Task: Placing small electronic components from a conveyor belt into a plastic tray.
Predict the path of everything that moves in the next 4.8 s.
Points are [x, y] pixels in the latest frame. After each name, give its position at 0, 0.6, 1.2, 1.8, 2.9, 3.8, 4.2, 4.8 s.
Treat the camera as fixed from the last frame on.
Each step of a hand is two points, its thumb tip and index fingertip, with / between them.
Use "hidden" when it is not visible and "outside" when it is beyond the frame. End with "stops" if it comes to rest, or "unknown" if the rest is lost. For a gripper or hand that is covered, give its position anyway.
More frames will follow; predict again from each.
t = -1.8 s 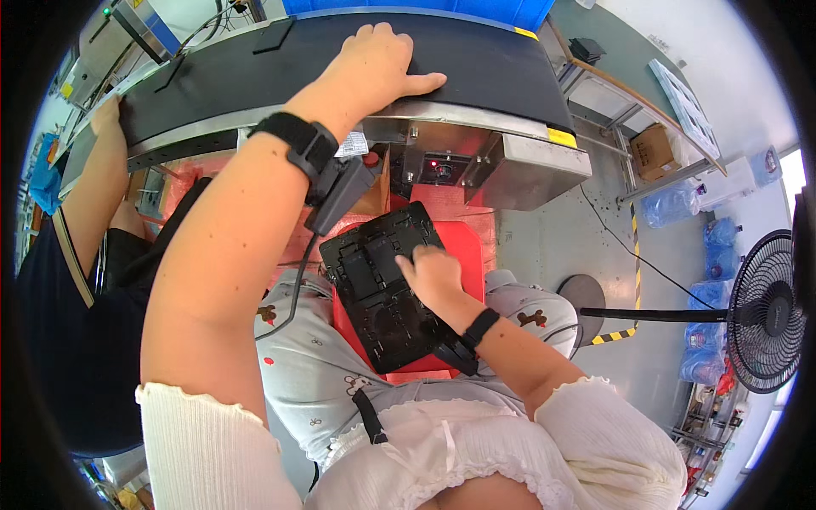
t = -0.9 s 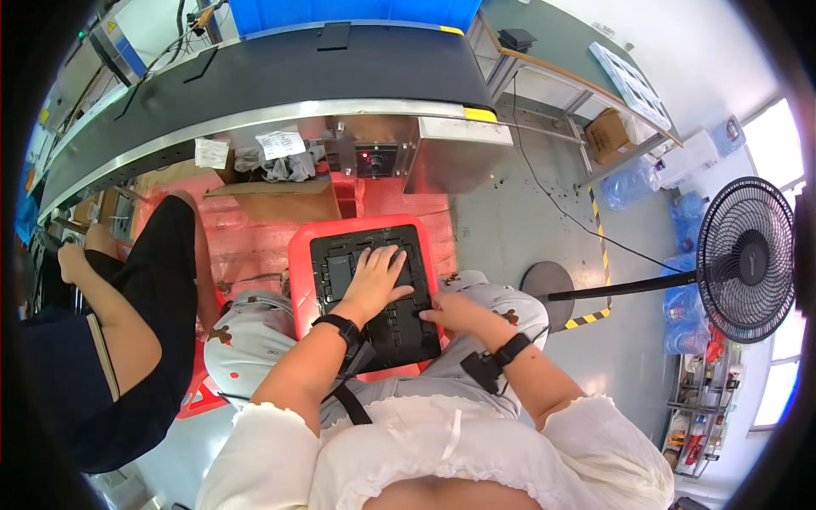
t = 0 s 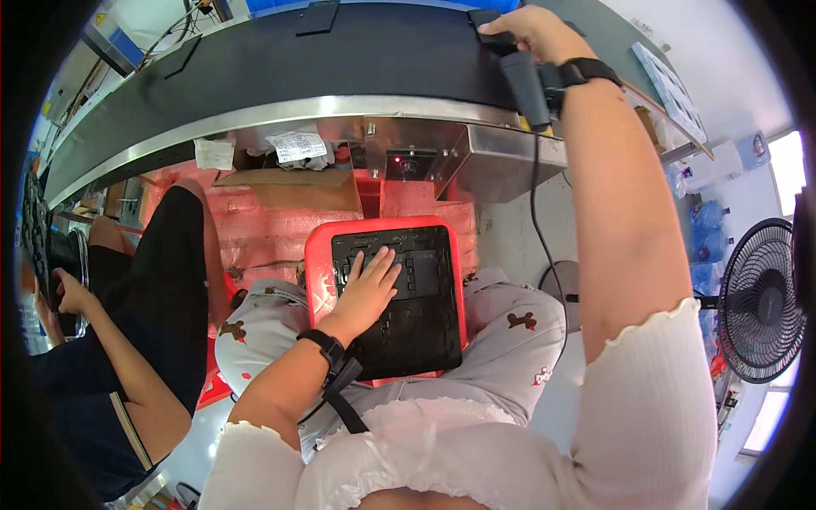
black plastic tray: [36, 242] [36, 242] [36, 242] [36, 242] [200, 138] [400, 356] [399, 309] [403, 305]
flat black component: [491, 31] [427, 310] [406, 330] [405, 337] [405, 337] hidden hidden hidden
flat black component: [318, 17] [398, 17] [392, 192] [372, 340] [373, 333] hidden hidden hidden
flat black component: [182, 56] [182, 56] [182, 56] [182, 56] [426, 322] hidden hidden hidden
left hand: [393, 292]/[398, 268] [385, 29]/outside [383, 252]/[386, 167] [366, 368]/[373, 335] [159, 144]/[193, 134] [317, 335]/[324, 319] [349, 320]/[329, 317] [363, 328]/[343, 324]
right hand: [485, 27]/[504, 37] [447, 306]/[439, 311] [412, 345]/[426, 364] [474, 4]/[485, 34] [436, 332]/[451, 326] [441, 319]/[440, 311] [443, 312]/[460, 306] [448, 326]/[463, 326]

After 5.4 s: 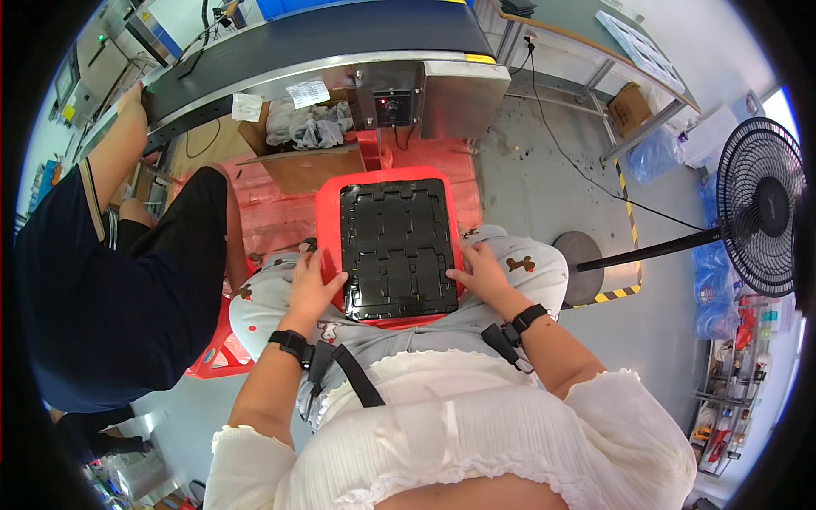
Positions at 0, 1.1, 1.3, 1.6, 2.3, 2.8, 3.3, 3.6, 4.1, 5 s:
flat black component: [190, 65] [190, 65] [190, 65] [190, 65] outside [397, 211] [396, 215] [383, 210] stops
flat black component: hidden [185, 58] [185, 58] [185, 58] [185, 58] [339, 13] [372, 116] [351, 208] stops
flat black component: hidden hidden hidden [276, 22] [276, 22] [276, 22] [276, 22] [276, 22] [276, 22] [399, 82]
left hand: [342, 275]/[316, 248] [318, 282]/[300, 259] [280, 283]/[266, 271] [292, 269]/[280, 267] [275, 18]/[276, 11] [340, 28]/[342, 7] [360, 166]/[375, 91] [357, 240]/[355, 192] [361, 246]/[365, 219] outside
right hand: [449, 275]/[458, 242] [455, 281]/[464, 268] [451, 206]/[445, 196] outside outside [396, 208]/[389, 195] [404, 254]/[393, 229] [404, 250]/[394, 226] outside [418, 78]/[403, 62]

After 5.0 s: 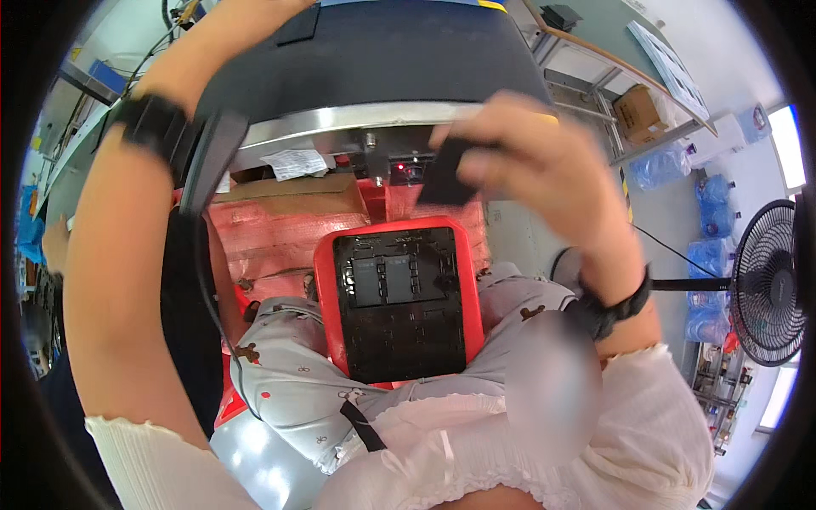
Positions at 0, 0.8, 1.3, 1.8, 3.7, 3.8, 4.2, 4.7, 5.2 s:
black plastic tray: hidden [106, 182] [106, 182] [106, 182] [106, 182] [106, 182] [409, 97] [419, 305] [405, 297]
flat black component: [449, 172] [435, 270] [434, 269] [434, 268] [434, 268] [434, 268] [434, 268] hidden hidden
flat black component: [298, 25] [431, 33] [430, 260] [378, 331] hidden hidden hidden hidden hidden
flat black component: hidden [207, 66] [207, 66] [207, 66] [410, 330] [410, 329] [409, 332] hidden hidden
left hand: outside [437, 47]/[419, 16] [428, 302]/[437, 210] [381, 358]/[383, 317] [404, 344]/[414, 308] [403, 343]/[412, 307] [405, 336]/[408, 301] [359, 310]/[354, 303] [348, 300]/[337, 305]
right hand: [475, 165]/[454, 136] [431, 292]/[428, 261] [444, 297]/[437, 274] [451, 105]/[435, 73] [452, 317]/[439, 299] [452, 314]/[439, 295] [501, 179]/[486, 155] [419, 387]/[398, 369] [454, 289]/[473, 277]

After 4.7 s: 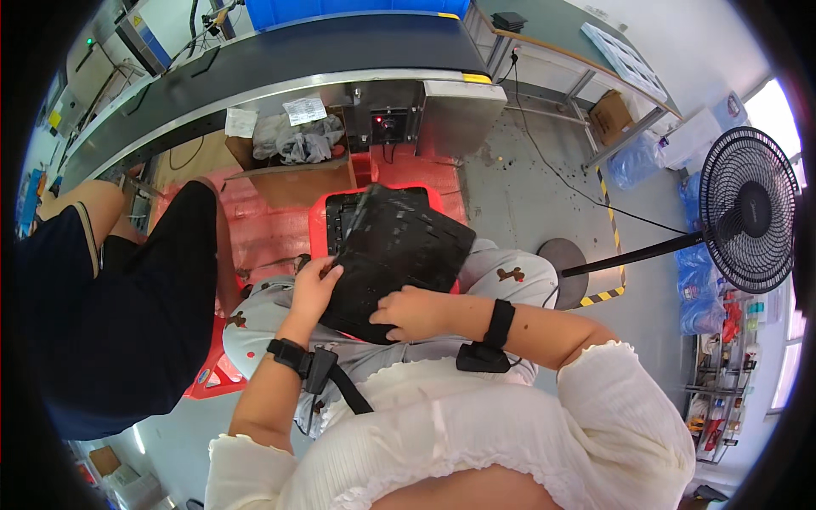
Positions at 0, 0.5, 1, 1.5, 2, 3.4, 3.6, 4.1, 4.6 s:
flat black component: [204, 61] [204, 61] [204, 61] [204, 61] [427, 24] [391, 225] stops
flat black component: [138, 99] [138, 99] [138, 99] [138, 99] [296, 19] [363, 231] stops
flat black component: hidden hidden [144, 85] [144, 85] [144, 85] [144, 85] [144, 85] [391, 25] [428, 133]
flat black component: hidden hidden hidden hidden [226, 38] [226, 38] [226, 38] [226, 38] [321, 30]
left hand: [341, 268]/[336, 264] [332, 266]/[321, 274] [343, 274]/[332, 278] [232, 230]/[233, 221] [291, 31]/[298, 6] [369, 257]/[372, 224] [335, 266]/[330, 233] [242, 36]/[246, 14] [324, 47]/[326, 22]
right hand: [396, 340]/[377, 324] [428, 255]/[447, 246] [428, 238]/[442, 241] [408, 82]/[404, 75] [435, 24]/[430, 4] [414, 245]/[406, 224] [424, 122]/[416, 111] [401, 36]/[396, 10] [454, 148]/[436, 131]

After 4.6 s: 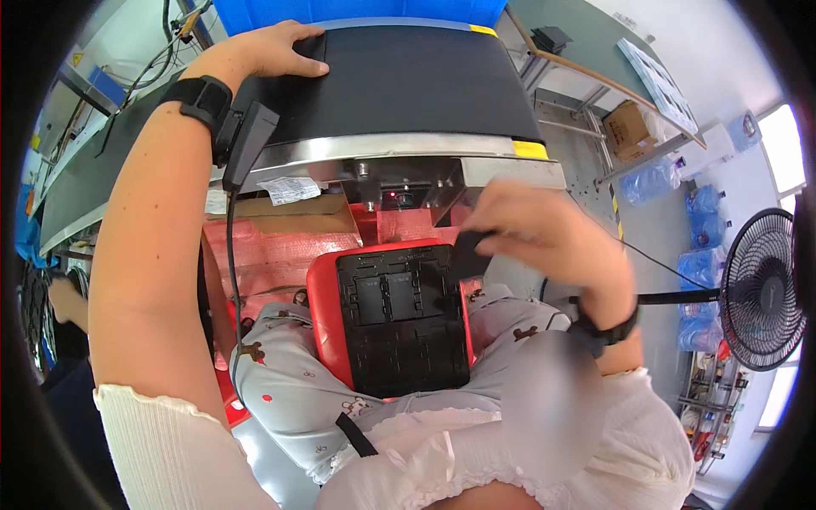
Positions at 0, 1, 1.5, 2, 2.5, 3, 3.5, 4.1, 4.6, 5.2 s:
black plastic tray: hidden [73, 267] [73, 267] [73, 267] [73, 267] [73, 267] [73, 267] [401, 138] [382, 309] [399, 312]
flat black component: [469, 255] [437, 290] [437, 290] [437, 290] [437, 290] [437, 290] [437, 290] [437, 290] hidden hidden
flat black component: [310, 51] [376, 353] [378, 356] [384, 358] [384, 358] [384, 358] [384, 358] [384, 358] hidden hidden
flat black component: [84, 173] [84, 173] [84, 173] [483, 47] [489, 281] [441, 343] [446, 356] [446, 356] hidden hidden
flat black component: [105, 135] [105, 135] [105, 135] [105, 135] [350, 37] [425, 284] [409, 353] [417, 361] hidden hidden
left hand: [317, 69]/[319, 30] [377, 370]/[380, 333] [381, 369]/[384, 335] [299, 134]/[299, 69] [363, 56]/[357, 17] [432, 327]/[435, 253] [401, 354]/[404, 324] [308, 342]/[317, 316] [340, 337]/[330, 335] [350, 334]/[338, 326]
right hand: [493, 254]/[474, 230] [456, 312]/[451, 282] [462, 173]/[456, 136] [482, 56]/[466, 19] [488, 275]/[466, 248] [447, 340]/[431, 326] [464, 346]/[455, 329] [418, 243]/[409, 211] [407, 380]/[402, 353] [422, 368]/[426, 357]

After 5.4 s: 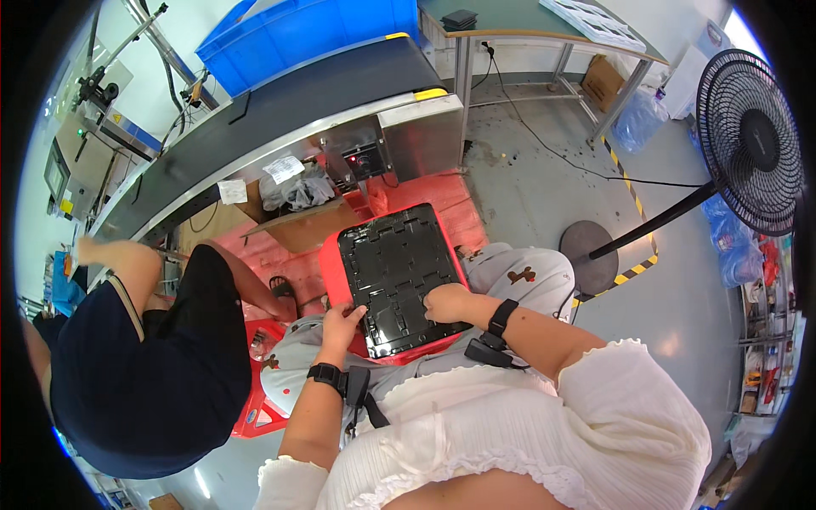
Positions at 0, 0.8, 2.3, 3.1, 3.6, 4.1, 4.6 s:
flat black component: [238, 107] [238, 107] [417, 231] [402, 259] [389, 252] stops
flat black component: [136, 190] [136, 190] [256, 105] [365, 243] [366, 263] stops
flat black component: hidden hidden hidden [239, 103] [239, 103] [336, 67] [387, 51]
flat black component: hidden hidden hidden [189, 126] [189, 126] [189, 126] [259, 88]
left hand: [362, 309]/[355, 309] [367, 302]/[358, 308] [262, 117]/[262, 91] [372, 276]/[367, 216] [368, 289]/[365, 257] [294, 315]/[284, 297] [270, 91]/[265, 60]
right hand: [429, 318]/[433, 312] [430, 317]/[443, 311] [418, 230]/[409, 219] [405, 279]/[393, 258] [380, 199]/[361, 176] [330, 69]/[323, 42] [396, 62]/[382, 41]

